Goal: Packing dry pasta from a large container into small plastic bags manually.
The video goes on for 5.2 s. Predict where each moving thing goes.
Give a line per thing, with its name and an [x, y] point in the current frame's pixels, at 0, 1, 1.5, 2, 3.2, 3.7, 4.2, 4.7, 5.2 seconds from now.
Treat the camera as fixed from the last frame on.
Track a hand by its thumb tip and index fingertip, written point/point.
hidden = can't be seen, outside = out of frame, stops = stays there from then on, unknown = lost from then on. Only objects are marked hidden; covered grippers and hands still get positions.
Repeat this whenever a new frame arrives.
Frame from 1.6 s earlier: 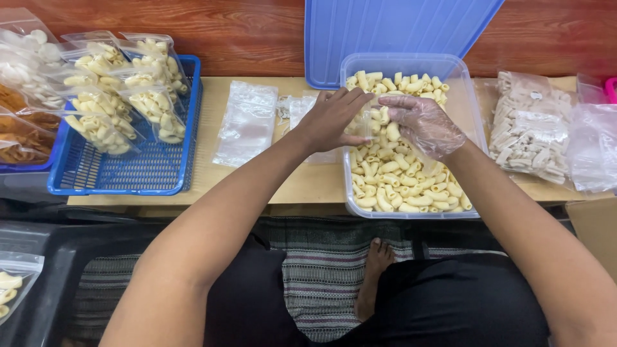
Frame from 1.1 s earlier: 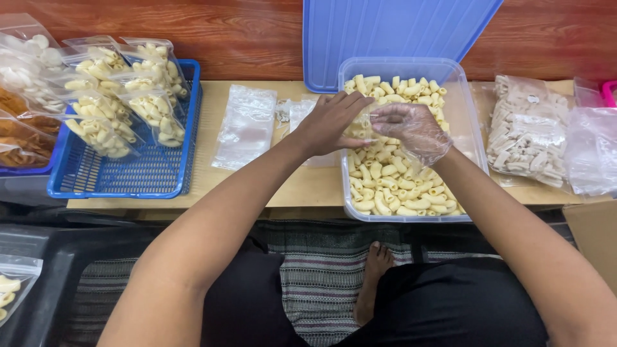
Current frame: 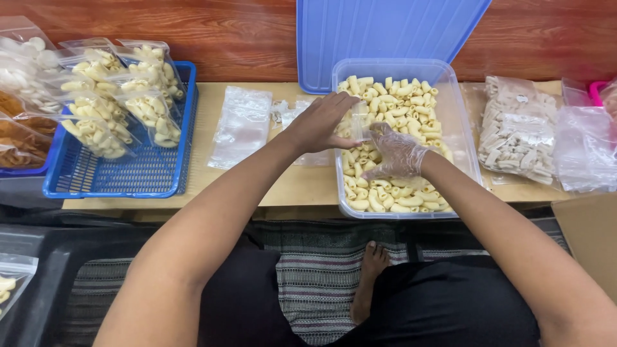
handful of dry macaroni: hidden [375, 143] [379, 132] [383, 119] [385, 108] [381, 106] [391, 112] [382, 107] hidden
left hand: [361, 148]/[359, 104] [361, 136]/[358, 101] [362, 136]/[359, 98] [358, 140]/[354, 99] [363, 140]/[362, 96] stops
right hand: [361, 185]/[367, 134] [374, 161]/[368, 142] [357, 182]/[350, 145] [360, 135]/[366, 116] [375, 111]/[379, 94] [372, 116]/[377, 88] [382, 109]/[384, 97] [375, 113]/[384, 98] [370, 117]/[377, 106]

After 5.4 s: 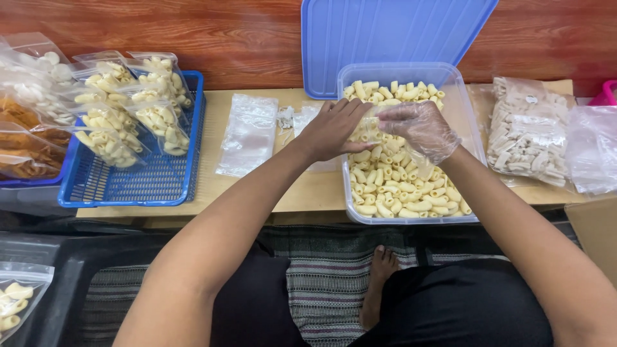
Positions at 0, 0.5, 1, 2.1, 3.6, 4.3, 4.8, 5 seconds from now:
handful of dry macaroni: hidden hidden hidden [401, 114] [385, 118] [387, 123] [386, 111] [384, 111]
left hand: [371, 146]/[371, 107] [375, 159]/[382, 117] [363, 140]/[363, 103] [364, 148]/[364, 104] [363, 147]/[363, 104] [362, 146]/[367, 106] [360, 143]/[363, 101] [362, 142]/[363, 101]
right hand: [375, 130]/[377, 115] [366, 143]/[368, 137] [372, 173]/[373, 125] [393, 118]/[395, 103] [372, 124]/[380, 105] [366, 133]/[370, 121] [387, 113]/[387, 85] [376, 118]/[389, 84]

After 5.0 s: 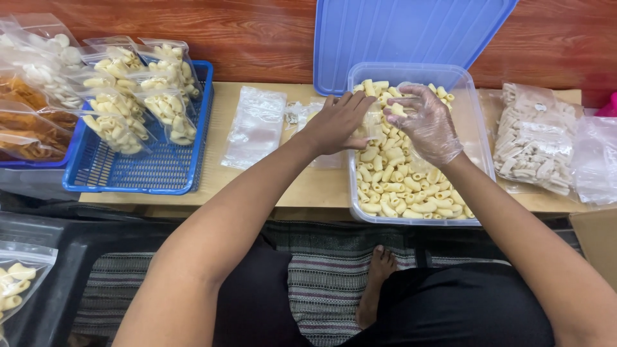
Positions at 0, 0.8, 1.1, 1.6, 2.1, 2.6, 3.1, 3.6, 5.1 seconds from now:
small clear zip bag: [362, 124] [362, 124] [364, 125] [359, 123] [358, 127] [354, 124] [347, 123] stops
right hand: [386, 118]/[401, 85] [379, 126]/[387, 106] [391, 112]/[392, 102] [380, 113]/[386, 103] [373, 130]/[386, 124] [384, 133]/[394, 112] [361, 172]/[370, 138] [373, 157]/[374, 144] [397, 140]/[393, 128]

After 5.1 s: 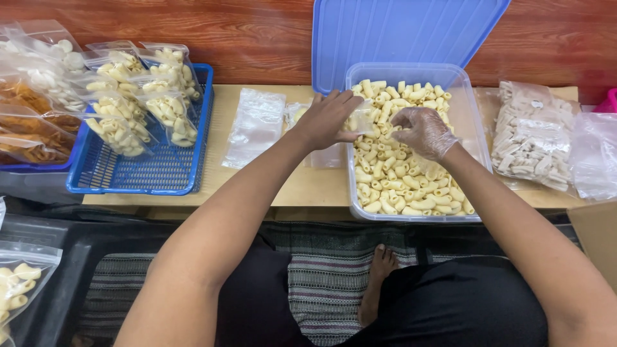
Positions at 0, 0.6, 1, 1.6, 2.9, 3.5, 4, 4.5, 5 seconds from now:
left hand: [358, 136]/[361, 103] [370, 140]/[370, 97] [371, 140]/[371, 99] [370, 141]/[369, 105] [357, 141]/[359, 102] [366, 143]/[363, 100] [367, 144]/[366, 101] [373, 148]/[372, 107] [362, 145]/[366, 104]
right hand: [395, 138]/[391, 126] [372, 122]/[380, 106] [370, 118]/[372, 115] [369, 119]/[377, 112] [381, 159]/[380, 150] [373, 119]/[381, 102] [363, 133]/[365, 123] [368, 129]/[372, 123] [389, 148]/[385, 144]

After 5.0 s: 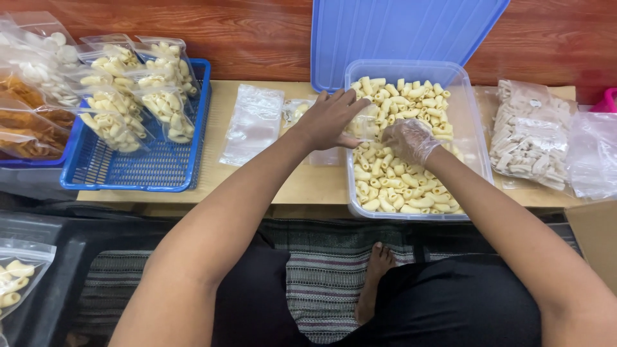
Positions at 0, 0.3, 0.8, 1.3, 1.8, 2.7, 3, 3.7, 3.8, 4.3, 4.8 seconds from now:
right hand: [387, 147]/[383, 143] [384, 133]/[379, 117] [372, 120]/[374, 106] [362, 130]/[369, 118] [362, 126]/[373, 113] [371, 149]/[374, 144] [364, 170]/[366, 158] [378, 118]/[384, 101] [376, 118]/[383, 104] [369, 120]/[373, 118] [371, 120]/[373, 113]

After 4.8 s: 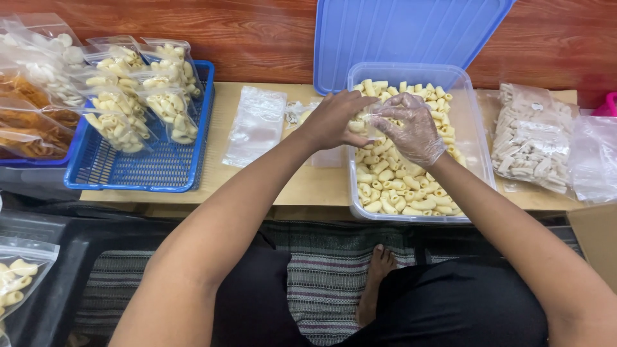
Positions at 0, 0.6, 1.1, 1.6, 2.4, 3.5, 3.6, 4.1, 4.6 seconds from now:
left hand: [371, 145]/[379, 102] [369, 150]/[382, 110] [371, 151]/[376, 119] [375, 143]/[376, 111] [380, 143]/[377, 110] [363, 143]/[366, 109] [361, 146]/[365, 111] [369, 151]/[375, 112] [377, 146]/[372, 103]
right hand: [372, 121]/[375, 115] [371, 131]/[371, 121] [371, 127]/[370, 128] [372, 120]/[372, 115] [375, 123]/[382, 115] [398, 157]/[410, 135] [400, 158]/[410, 137] [405, 152]/[403, 134] [388, 125]/[390, 121]

